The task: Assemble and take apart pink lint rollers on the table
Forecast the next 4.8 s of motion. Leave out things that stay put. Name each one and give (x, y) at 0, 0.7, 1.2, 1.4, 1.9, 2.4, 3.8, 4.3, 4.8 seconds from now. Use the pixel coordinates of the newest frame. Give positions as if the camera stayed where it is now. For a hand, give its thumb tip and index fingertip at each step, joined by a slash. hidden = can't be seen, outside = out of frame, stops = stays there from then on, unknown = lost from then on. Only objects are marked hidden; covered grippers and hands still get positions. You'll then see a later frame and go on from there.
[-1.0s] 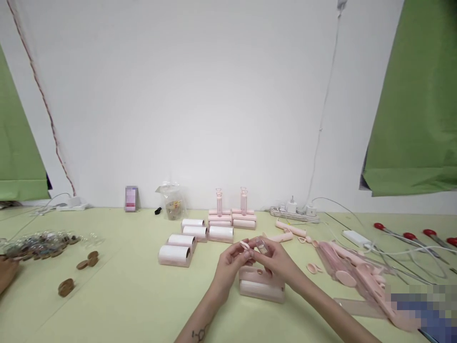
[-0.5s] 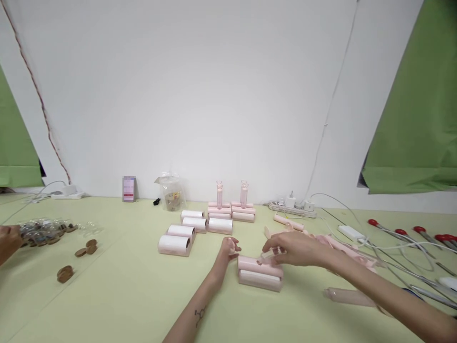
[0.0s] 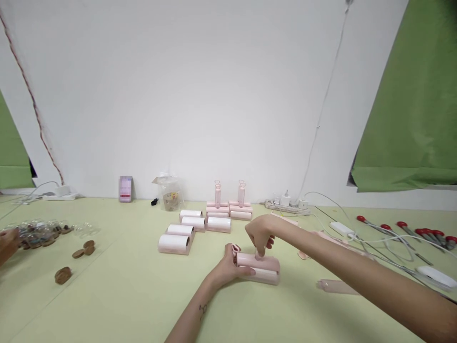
pink heart-loop handle cap: (235, 251) (223, 233) (262, 206) (262, 225) (261, 224) (262, 227) (263, 225) (262, 228) (262, 231)
left hand: (254, 272)/(239, 252) (232, 233)/(228, 231) (266, 221)/(256, 205) (273, 244)/(270, 249) (272, 243)/(272, 245) (271, 242)/(271, 248) (270, 246)/(272, 242) (266, 235)/(265, 241) (278, 243)/(265, 241)
right hand: (266, 260)/(267, 251) (241, 216)/(240, 205) (265, 202)/(259, 209) (260, 217)/(263, 231) (257, 225)/(256, 232) (257, 223)/(258, 234) (253, 232)/(238, 234) (253, 236)/(242, 240) (252, 238)/(247, 232)

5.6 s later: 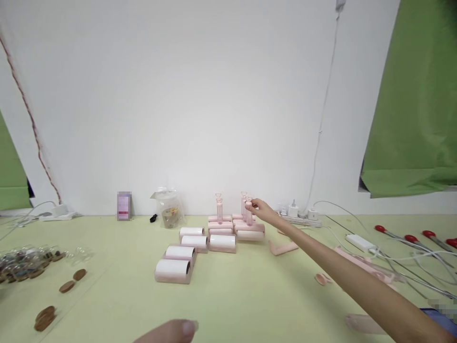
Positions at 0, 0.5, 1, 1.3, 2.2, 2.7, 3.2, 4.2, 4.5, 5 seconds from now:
white lint roll: (174, 269) (174, 269) (216, 290) (279, 280) (281, 279) (281, 287) (274, 298) (249, 269) (261, 280) (264, 281)
clear pink roller cover: (174, 279) (174, 279) (214, 301) (275, 278) (245, 250) (244, 277) (249, 277) (262, 276) stops
round pink end cap: hidden hidden hidden hidden (269, 270) (267, 276) (248, 268) (228, 253) hidden hidden
round pink end cap: hidden hidden hidden hidden (274, 291) (274, 301) (267, 314) (271, 300) (286, 270) (284, 287)
right hand: (244, 204)/(244, 204) (194, 265)/(190, 249) (221, 304)/(215, 275) (277, 264)/(263, 264) (281, 270)/(266, 269) (280, 274)/(262, 273) (269, 280)/(256, 285) (273, 275)/(264, 270) (291, 265)/(289, 254) (283, 280)/(279, 276)

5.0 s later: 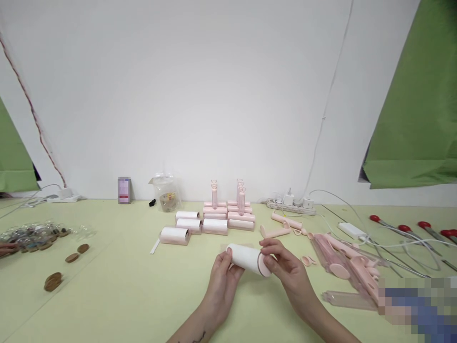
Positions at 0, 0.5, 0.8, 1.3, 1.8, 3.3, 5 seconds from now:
white lint roll: (248, 259) (238, 273) (239, 281) (233, 274) (239, 282) (251, 292) (251, 294)
round pink end cap: (265, 265) (241, 302) (239, 312) (236, 301) (242, 315) hidden hidden
pink roller frame: (276, 232) (276, 232) (276, 232) (286, 237) (256, 290) (255, 313) (259, 311)
left hand: (229, 247)/(235, 255) (227, 251)/(245, 258) (234, 255)/(244, 265) (226, 249)/(237, 260) (235, 257)/(242, 256) (260, 330)/(260, 282) (258, 327)/(258, 272)
right hand: (265, 259)/(262, 256) (242, 310)/(230, 278) (262, 245)/(255, 237) (283, 220)/(271, 232) (255, 259)/(243, 253) (268, 293)/(258, 290) (267, 300)/(261, 295)

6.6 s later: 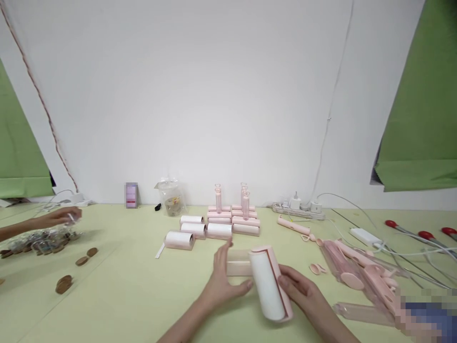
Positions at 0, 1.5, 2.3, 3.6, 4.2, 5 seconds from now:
white lint roll: (266, 285) (265, 308) stops
clear pink roller cover: (239, 263) (264, 316) stops
pink roller frame: (279, 281) (264, 294) (263, 294) (263, 295) stops
translucent pink handle: (358, 313) (358, 313) (354, 313) (263, 282) (266, 284) (262, 272)
left hand: (251, 283)/(234, 243) (250, 323)/(248, 287) (249, 324)/(248, 286) (249, 320)/(248, 285) (248, 319)/(250, 280) (279, 283)/(256, 228)
right hand: (279, 276)/(265, 264) (279, 276)/(269, 258) (360, 309)/(354, 305) (268, 289)/(276, 286) (266, 290)/(265, 289) (309, 265)/(316, 271)

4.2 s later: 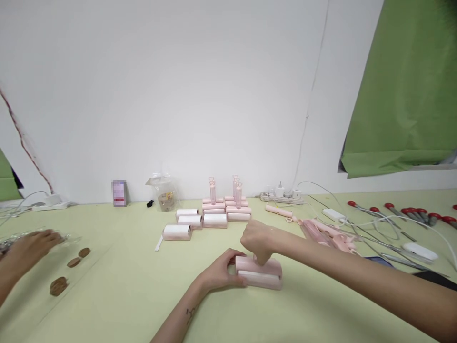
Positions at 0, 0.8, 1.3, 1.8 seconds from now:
translucent pink handle: (260, 255) (256, 247) stops
pink heart-loop handle cap: hidden hidden (282, 228) (254, 227)
left hand: (245, 288)/(244, 257) (270, 253)/(248, 212) (275, 247)/(262, 251) (272, 251)/(268, 250)
right hand: (259, 261)/(258, 261) (291, 240)/(296, 244) (279, 226)/(279, 230) (257, 230)/(252, 226)

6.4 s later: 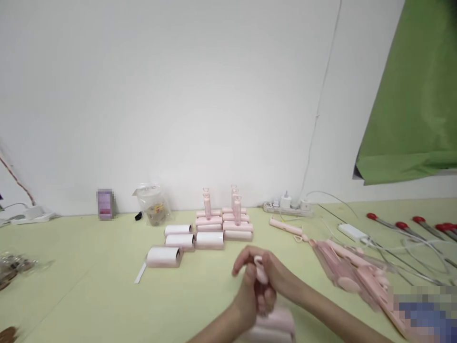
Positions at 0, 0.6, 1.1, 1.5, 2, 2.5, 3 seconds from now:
white lint roll: (271, 334) outside (244, 252) stops
clear pink roller cover: (271, 339) outside (244, 256) stops
pink roller frame: (275, 319) (269, 332) (245, 243) stops
translucent pink handle: hidden (267, 312) (246, 227) (242, 224) stops
pink heart-loop handle cap: (261, 269) (265, 280) (246, 210) (241, 208) stops
white lint roll: (164, 255) (164, 255) (163, 259) (165, 261) (273, 293) (281, 295) (294, 297)
clear pink roller cover: (164, 264) (164, 264) (168, 268) (168, 270) (263, 295) (259, 286) (235, 285)
right hand: (264, 254)/(240, 275) outside/(262, 293) (250, 251)/(249, 239) (258, 274)/(257, 254) (277, 265)/(256, 273) (280, 266)/(261, 272) (288, 271)/(270, 266)

